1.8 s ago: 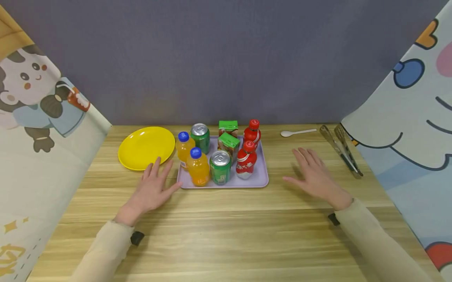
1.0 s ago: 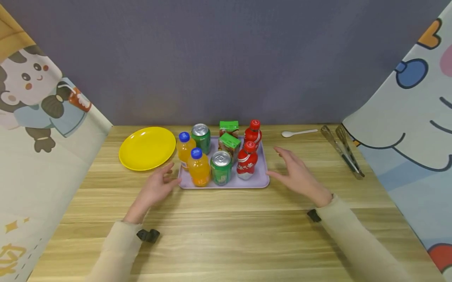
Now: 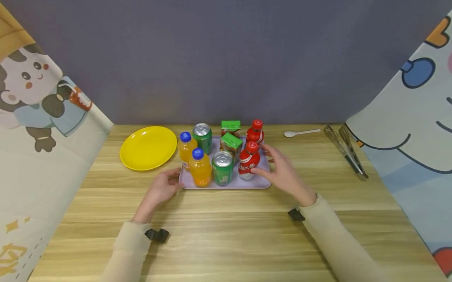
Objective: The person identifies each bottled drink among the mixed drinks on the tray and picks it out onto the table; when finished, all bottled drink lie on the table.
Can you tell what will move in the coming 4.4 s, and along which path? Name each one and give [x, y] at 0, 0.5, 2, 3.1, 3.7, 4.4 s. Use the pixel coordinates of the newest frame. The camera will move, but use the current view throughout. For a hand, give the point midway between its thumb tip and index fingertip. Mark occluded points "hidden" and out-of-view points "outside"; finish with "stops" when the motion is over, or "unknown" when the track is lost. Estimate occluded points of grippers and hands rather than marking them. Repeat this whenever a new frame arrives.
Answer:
red drink bottle: [249, 161] [249, 161] [249, 160] [249, 160] [253, 159] [263, 152]
right hand: [258, 157] [254, 158] [249, 158] [248, 158] [252, 157] [263, 151]

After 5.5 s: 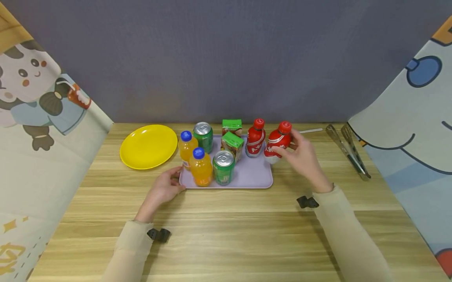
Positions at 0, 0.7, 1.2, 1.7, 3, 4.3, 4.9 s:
red drink bottle: [278, 142] [285, 136] [284, 135] stops
right hand: [279, 140] [286, 133] [285, 130] [285, 130] [286, 129] [288, 133] [276, 135]

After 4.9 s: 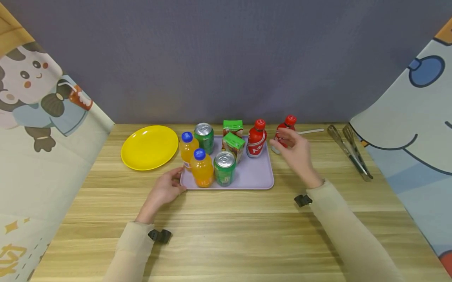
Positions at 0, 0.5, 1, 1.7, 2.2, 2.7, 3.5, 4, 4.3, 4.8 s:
red drink bottle: [257, 139] [257, 139] [257, 139] [257, 139] [257, 139] [257, 138] [262, 138] [267, 139] [269, 141] [275, 145]
right hand: [277, 136] [270, 136] [263, 136] [261, 136] [260, 137] [259, 137] [263, 137] [269, 138] [273, 139] [277, 143]

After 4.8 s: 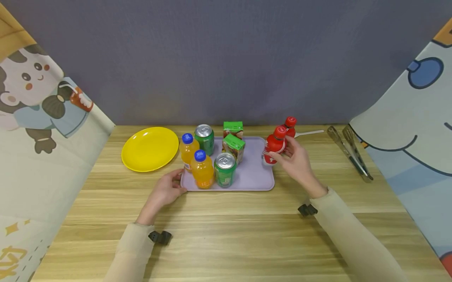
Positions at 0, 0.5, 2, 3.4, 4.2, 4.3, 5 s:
red drink bottle: [275, 146] [283, 147] [309, 140] stops
right hand: [278, 145] [286, 147] [314, 136] [315, 136] [283, 152] [274, 153] [238, 155]

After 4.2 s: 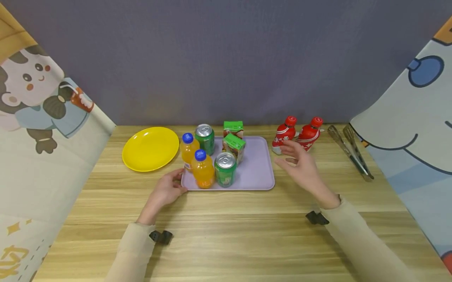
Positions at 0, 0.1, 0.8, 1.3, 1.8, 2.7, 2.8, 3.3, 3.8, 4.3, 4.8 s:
orange juice bottle with blue cap: [203, 170] [203, 170] [203, 170] [203, 170] [203, 170] [203, 169] [202, 170] [200, 169] [197, 168] [204, 167] [222, 162]
right hand: [283, 151] [274, 152] [239, 154] [219, 157] [209, 161] [200, 166] [199, 166] [197, 165] [194, 165] [203, 164] [222, 157]

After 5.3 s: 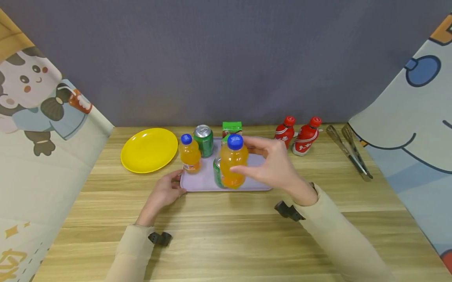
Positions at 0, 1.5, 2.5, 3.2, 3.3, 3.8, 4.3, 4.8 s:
orange juice bottle with blue cap: [234, 161] [288, 152] stops
right hand: [235, 157] [292, 146] [293, 148] [302, 141] [303, 140] [285, 139] [263, 139] [228, 143]

